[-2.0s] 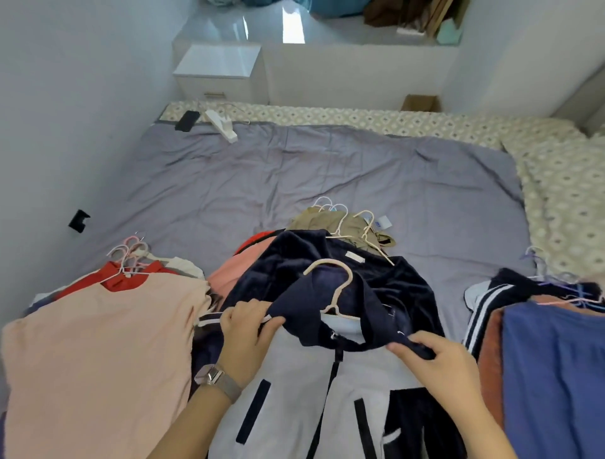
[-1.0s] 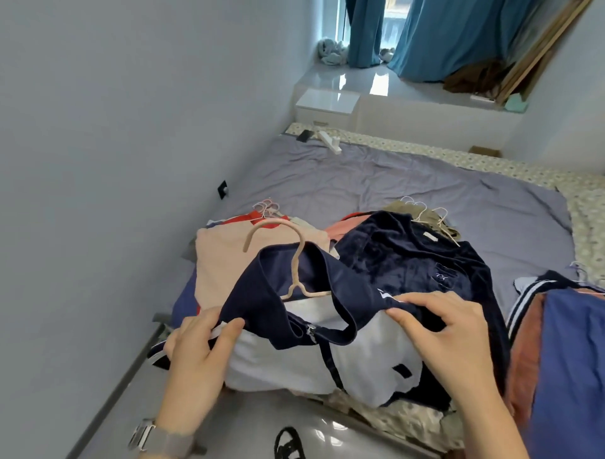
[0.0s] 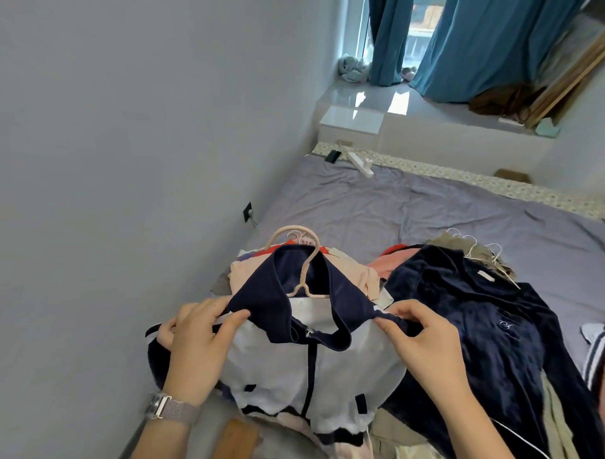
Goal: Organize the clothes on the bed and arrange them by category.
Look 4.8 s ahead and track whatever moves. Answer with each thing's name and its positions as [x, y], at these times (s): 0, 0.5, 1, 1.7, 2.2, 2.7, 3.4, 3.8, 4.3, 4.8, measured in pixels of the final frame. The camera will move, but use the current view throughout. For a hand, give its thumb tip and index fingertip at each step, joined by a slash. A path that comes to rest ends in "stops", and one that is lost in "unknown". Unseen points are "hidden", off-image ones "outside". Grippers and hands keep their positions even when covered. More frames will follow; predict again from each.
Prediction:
white and navy track jacket on hanger: [298, 360] [301, 294] [303, 307] [280, 294] stops
navy fleece top on hanger: [482, 341] [482, 341] [482, 341] [482, 341] [433, 345] [469, 352] [500, 417] outside outside outside
left hand: [242, 307]/[244, 319] [272, 194]/[269, 199] [309, 257]/[306, 248] [447, 290]/[442, 277] [456, 299]/[457, 292] [475, 283]/[478, 262] [515, 362]/[520, 382] outside unknown
right hand: [377, 321]/[383, 318] [360, 220]/[349, 221] [366, 274]/[363, 266] [529, 323]/[536, 311] [518, 298]/[527, 308] [587, 323]/outside outside outside unknown

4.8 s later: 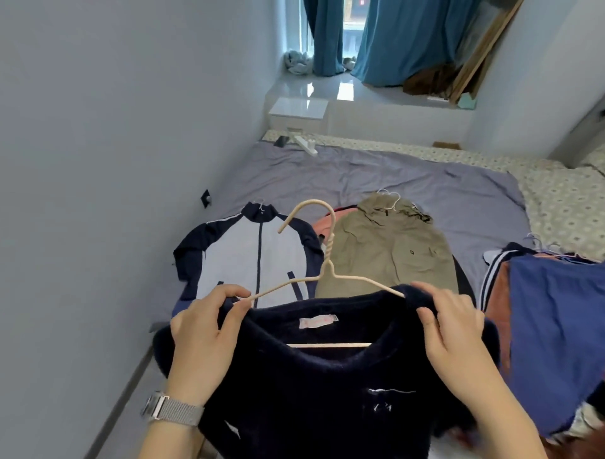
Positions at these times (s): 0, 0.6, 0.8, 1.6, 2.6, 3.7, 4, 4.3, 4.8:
navy fleece top on hanger: [321, 388] [247, 269] [237, 242] [251, 243] [251, 250] stops
olive hooded zip jacket on hanger: [392, 256] [392, 256] [392, 256] [392, 256] [392, 256] [370, 296] [371, 299] [378, 289] [392, 286]
left hand: [245, 298]/[255, 298] [161, 197]/[166, 193] [156, 158]/[161, 157] [229, 205]/[228, 202] [370, 228]/[366, 221] [357, 239]/[353, 234] [359, 239]/[355, 234] [361, 233]/[358, 228] [391, 204]/[384, 213]
right hand: [422, 307]/[406, 285] [295, 194]/[286, 185] [280, 154]/[274, 148] [292, 222]/[291, 207] [438, 254]/[435, 250] [410, 250]/[414, 248] [416, 242]/[415, 242] [411, 227]/[411, 230] [461, 214]/[470, 232]

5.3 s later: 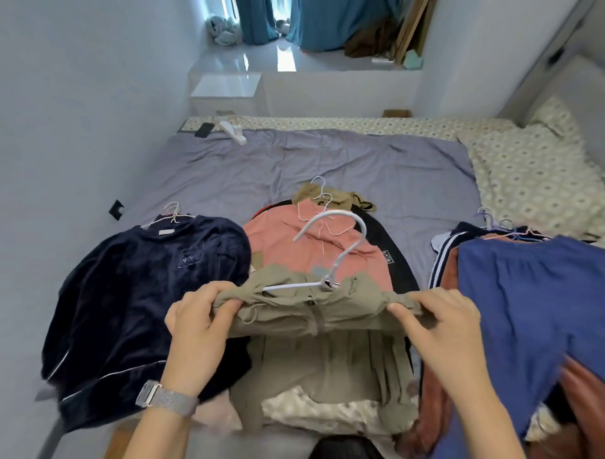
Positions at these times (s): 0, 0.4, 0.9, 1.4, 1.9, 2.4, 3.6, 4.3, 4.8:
olive hooded zip jacket on hanger: [321, 336] outside outside [67, 389] [107, 278] [172, 282] [148, 301] stops
pink pajama shirt on hanger: [312, 246] [312, 246] [312, 246] [312, 246] [312, 246] [312, 246] [325, 277] [321, 274] [319, 290]
left hand: [237, 299]/[249, 298] outside outside outside outside [112, 203]/[115, 199] [301, 260]/[300, 252] [294, 274]/[291, 265] [282, 263]/[273, 243]
right hand: [392, 304]/[398, 309] outside/[360, 453] outside [9, 313]/[21, 315] [112, 186]/[117, 171] [196, 247]/[197, 242] [364, 246]/[364, 248] [346, 224]/[356, 233] [350, 254]/[384, 268]

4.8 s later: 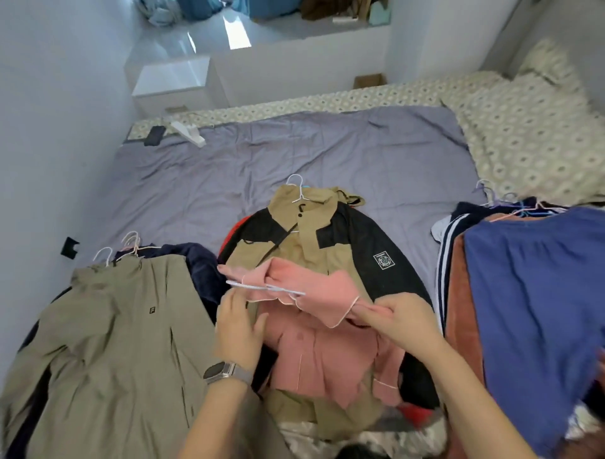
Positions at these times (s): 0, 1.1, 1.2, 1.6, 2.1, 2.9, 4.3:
pink pajama shirt on hanger: [317, 331] outside outside outside outside [96, 396] [136, 334]
left hand: [265, 318]/[250, 294] outside unknown

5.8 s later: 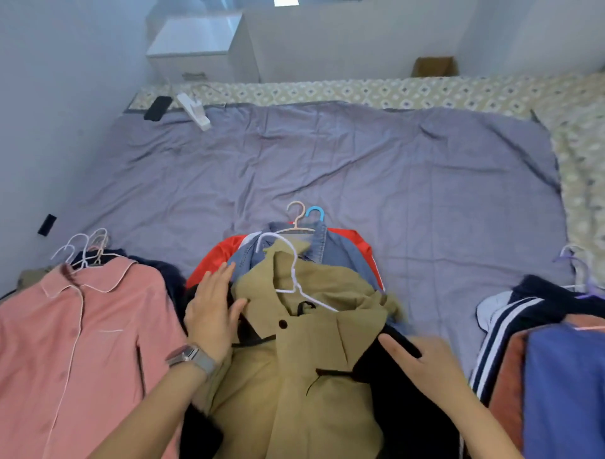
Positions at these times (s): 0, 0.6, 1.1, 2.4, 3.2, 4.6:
tan and black jacket on hanger: [302, 369] outside outside outside outside [77, 372]
left hand: [240, 297]/[234, 266] outside unknown
right hand: [380, 338]/[418, 365] outside unknown

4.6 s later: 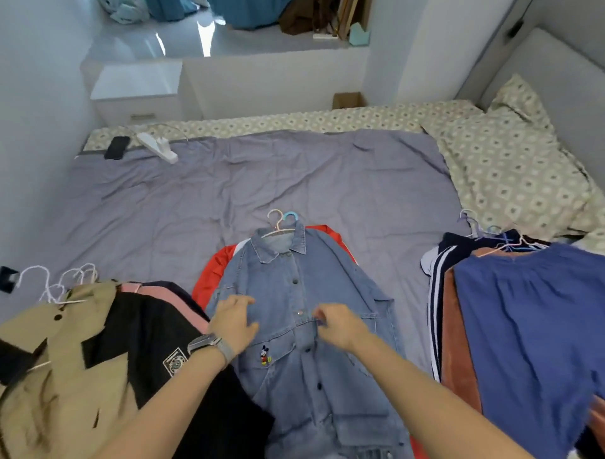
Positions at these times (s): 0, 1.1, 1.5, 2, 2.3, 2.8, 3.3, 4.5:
blue denim jacket on hanger: [302, 341] [299, 317] [321, 335] [320, 361] [319, 355] [335, 376] outside hidden
left hand: [254, 323]/[250, 302] [288, 332]/[287, 319] [285, 295]/[270, 286] [301, 321]/[292, 310] [294, 313]/[275, 294] [265, 330]/[265, 329] outside unknown
right hand: [324, 327]/[316, 320] [329, 263]/[330, 257] [377, 321]/[365, 310] [353, 307]/[361, 297] [337, 286]/[348, 303] [358, 320]/[366, 320] outside unknown

